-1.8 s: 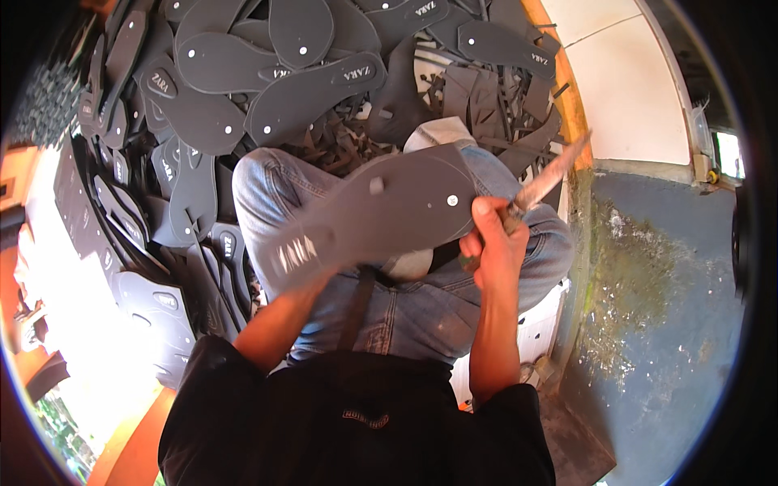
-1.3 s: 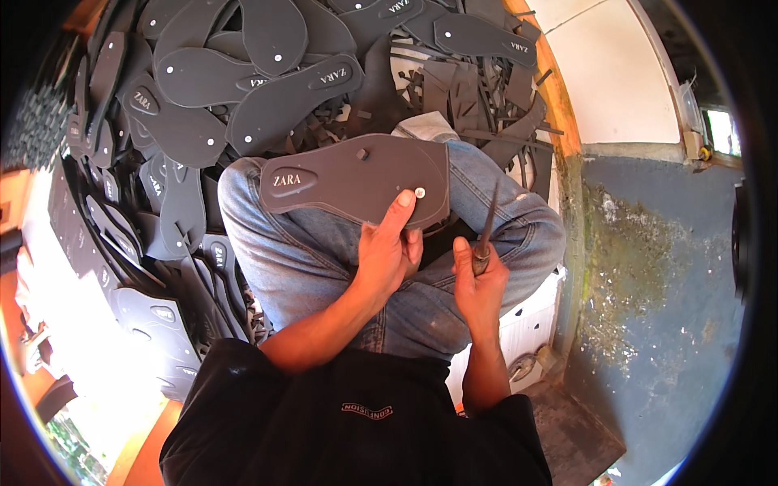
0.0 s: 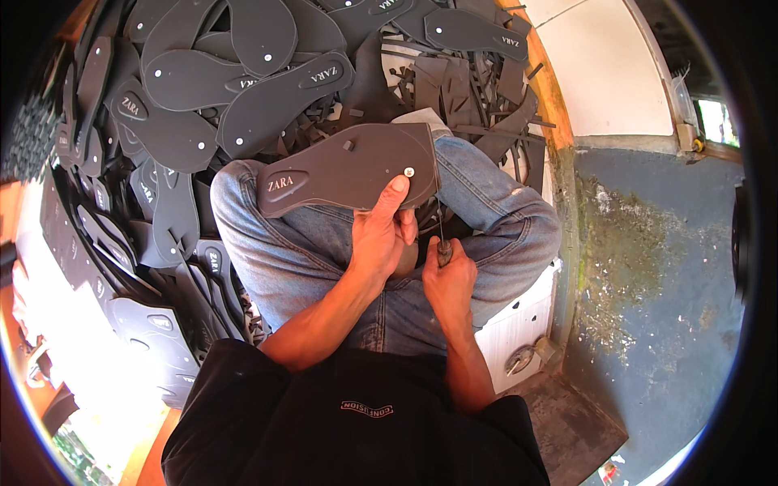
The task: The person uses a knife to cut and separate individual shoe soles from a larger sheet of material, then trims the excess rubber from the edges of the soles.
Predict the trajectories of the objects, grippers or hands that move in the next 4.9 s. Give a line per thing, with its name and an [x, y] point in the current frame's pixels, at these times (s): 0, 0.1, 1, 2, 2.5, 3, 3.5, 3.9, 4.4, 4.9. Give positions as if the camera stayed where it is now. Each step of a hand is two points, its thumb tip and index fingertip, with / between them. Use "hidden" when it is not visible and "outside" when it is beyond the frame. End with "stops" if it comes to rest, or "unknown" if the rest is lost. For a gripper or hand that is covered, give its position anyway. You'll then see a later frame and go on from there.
black ZARA rubber sole: [353, 169] [352, 172] [352, 216] [343, 230] [198, 11] outside stops
narrow dark-bladed knife: [440, 225] [440, 224] [446, 265] [402, 204] [431, 207] [419, 210] [413, 211] [426, 214] [438, 224] [487, 231]
left hand: [399, 178]/[404, 184] [398, 181]/[403, 187] [393, 240]/[397, 243] [386, 270]/[388, 263] [196, 74]/[202, 56] [271, 180]/[267, 173] [269, 197]/[267, 188] [209, 289]/[208, 285] [221, 294]/[223, 292] [228, 289]/[226, 284]
right hand: [432, 242]/[441, 257] [431, 239]/[439, 255] [439, 282]/[447, 294] [415, 233]/[419, 228] [420, 227]/[428, 231] [412, 229]/[424, 226] [407, 231]/[421, 221] [412, 231]/[422, 221] [416, 242]/[426, 244] [447, 249]/[446, 254]

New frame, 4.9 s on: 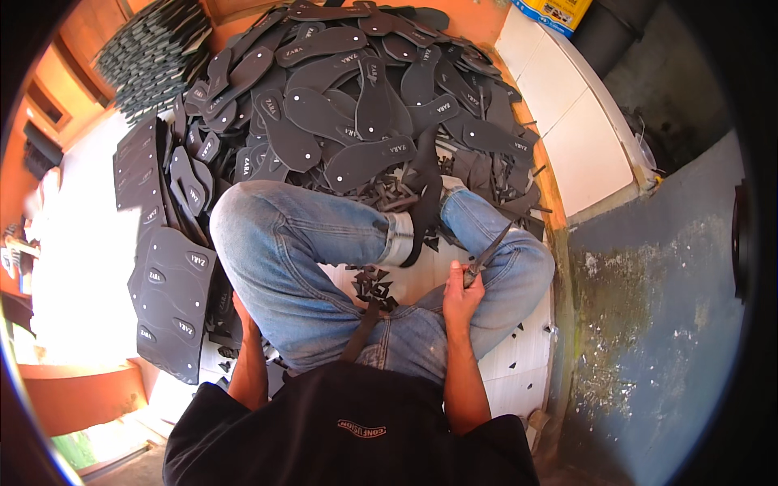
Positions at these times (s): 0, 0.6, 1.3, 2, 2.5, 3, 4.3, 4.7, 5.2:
narrow dark-bladed knife: [486, 254] [473, 269] [491, 258] [479, 250] [458, 236] [440, 169] [414, 154] [390, 163] [386, 170]
wide shiny-bladed knife: hidden hidden hidden [293, 277] [245, 247] [340, 125] [327, 151] [327, 183] [323, 187]
left hand: [256, 284]/[255, 282] [257, 282]/[257, 283] [260, 288]/[258, 288] [292, 301]/[284, 296] [245, 271]/[257, 284] [323, 150]/[328, 156] [307, 178]/[308, 185] [318, 188]/[309, 184] [311, 193]/[304, 187]
right hand: [456, 264]/[454, 273] [428, 290]/[426, 301] [458, 268]/[456, 281] [449, 263]/[451, 273] [436, 252]/[439, 262] [436, 186]/[432, 186] [420, 174]/[412, 177] [403, 184]/[390, 187] [398, 187]/[385, 194]

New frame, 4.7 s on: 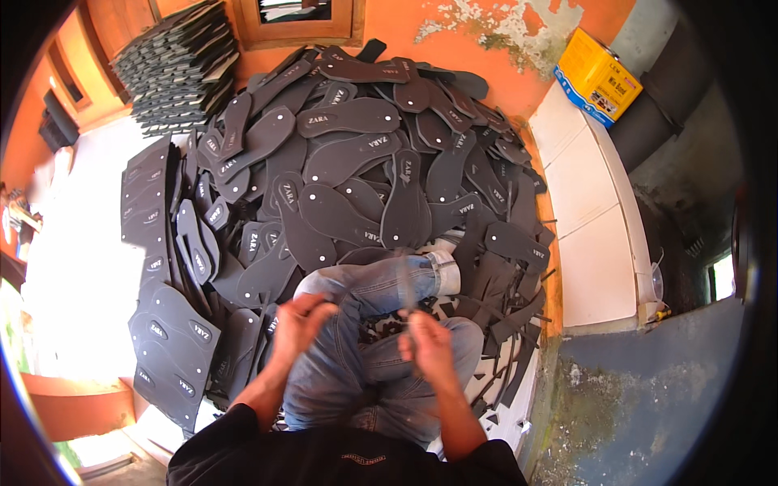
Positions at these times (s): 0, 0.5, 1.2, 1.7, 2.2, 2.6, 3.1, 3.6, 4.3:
narrow dark-bladed knife: [406, 292] [402, 298] [383, 312] [379, 307] [377, 311] [392, 300] [382, 301] [377, 295] [425, 328]
wide shiny-bladed knife: [340, 295] [337, 296] [402, 296] [393, 297] [386, 303] [331, 288] [330, 290] [316, 285] [268, 363]
left hand: [331, 309]/[323, 298] [324, 310]/[317, 299] [356, 333]/[359, 332] [349, 335]/[352, 334] [340, 338]/[346, 339] [311, 331]/[308, 327] [308, 330]/[306, 328] [299, 326]/[300, 326] [237, 364]/[246, 370]
right hand: [415, 318]/[402, 314] [409, 321]/[396, 319] [387, 329]/[393, 315] [394, 328]/[400, 316] [380, 338]/[385, 324] [393, 326]/[386, 322] [393, 327]/[384, 325] [382, 328]/[382, 322] [429, 349]/[422, 351]

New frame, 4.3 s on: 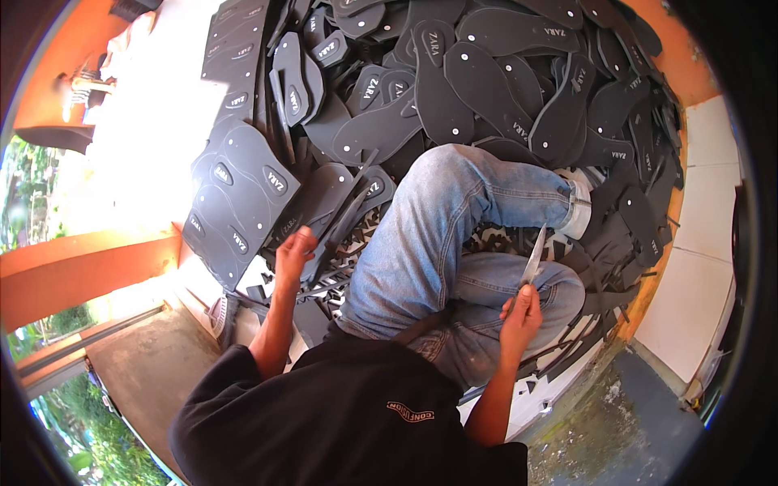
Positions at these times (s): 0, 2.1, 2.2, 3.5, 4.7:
narrow dark-bladed knife: [532, 261] hidden hidden [561, 377] [558, 355]
black rubber sheet with sole outlines: [239, 200] [551, 318] [553, 316] [575, 343] [580, 295]
left hand: [304, 229]/[312, 236] [441, 313]/[469, 290] [451, 315]/[469, 289] [506, 343]/[523, 300] [571, 182]/[570, 176]
right hand: [528, 288]/[517, 284] [552, 356]/[548, 334] [554, 357]/[551, 336] [545, 365]/[548, 349] [543, 345]/[532, 348]

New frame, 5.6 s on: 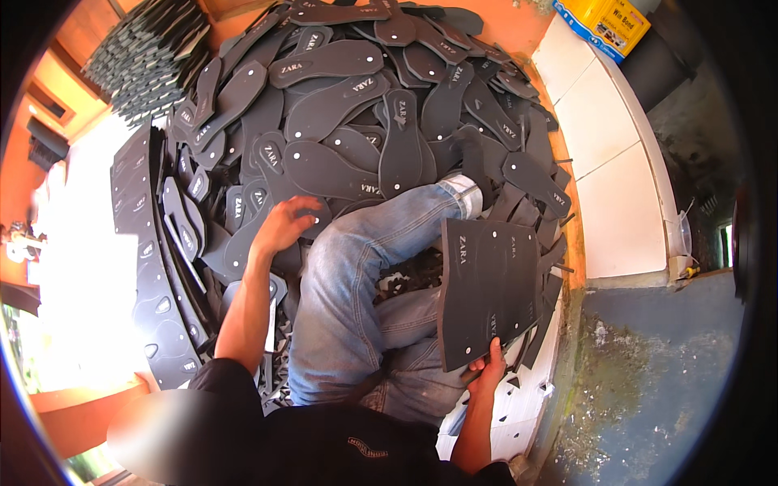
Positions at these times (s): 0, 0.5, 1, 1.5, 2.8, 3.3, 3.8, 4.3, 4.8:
narrow dark-bladed knife: [506, 363] [501, 374] [591, 435] [596, 460] [475, 340] [450, 387] [438, 397] stops
black rubber sheet with sole outlines: [489, 288] [503, 295] [595, 359] [623, 381] [442, 266] [442, 298] [440, 305] stops
left hand: [313, 215]/[317, 207] [302, 291]/[308, 286] [287, 321]/[292, 313] [263, 325]/[273, 315] [388, 308]/[392, 302] [388, 337]/[392, 333] [385, 345]/[390, 341] stops
right hand: [500, 340]/[489, 346] [520, 350]/[511, 344] [580, 429]/[581, 408] [588, 455]/[590, 438] [444, 362]/[446, 357] [429, 408]/[432, 403] [429, 419]/[428, 414] [429, 413]/[427, 413] [429, 410]/[426, 410]

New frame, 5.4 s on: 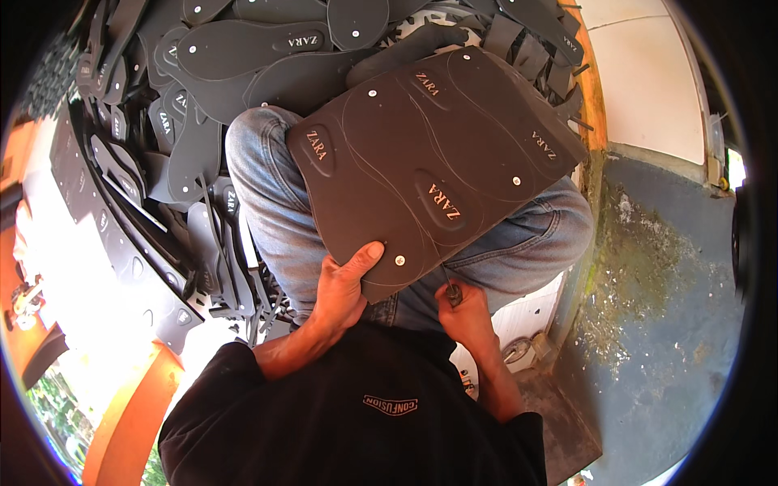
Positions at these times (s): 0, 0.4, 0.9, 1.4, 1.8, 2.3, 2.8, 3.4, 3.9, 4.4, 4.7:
narrow dark-bladed knife: [449, 279] [443, 274] hidden hidden hidden hidden hidden [347, 94] [467, 120] [445, 253] [434, 246]
black rubber sheet with sole outlines: [433, 168] [430, 168] [426, 169] [423, 173] [421, 172] [424, 169] [424, 165] [463, 126] stops
black ZARA rubber sole: hidden hidden hidden hidden hidden hidden hidden [351, 215] [295, 218] [331, 245] [352, 259]
left hand: [376, 243]/[381, 232] [377, 246]/[379, 235] [373, 249]/[377, 234] [372, 252]/[377, 239] [372, 252]/[380, 239] [375, 248]/[381, 237] [380, 241]/[389, 230] [357, 263]/[371, 245] [181, 231]/[227, 203] [305, 150]/[311, 152] [342, 174]/[354, 181]
right hand: [444, 296]/[441, 297] [435, 282]/[435, 284] [421, 267]/[423, 253] [417, 254]/[417, 226] [410, 240]/[411, 213] [384, 215]/[389, 191] [371, 203]/[378, 181] [352, 148]/[356, 132] [412, 176]/[418, 179] [427, 264]/[442, 278] [423, 251]/[442, 266]

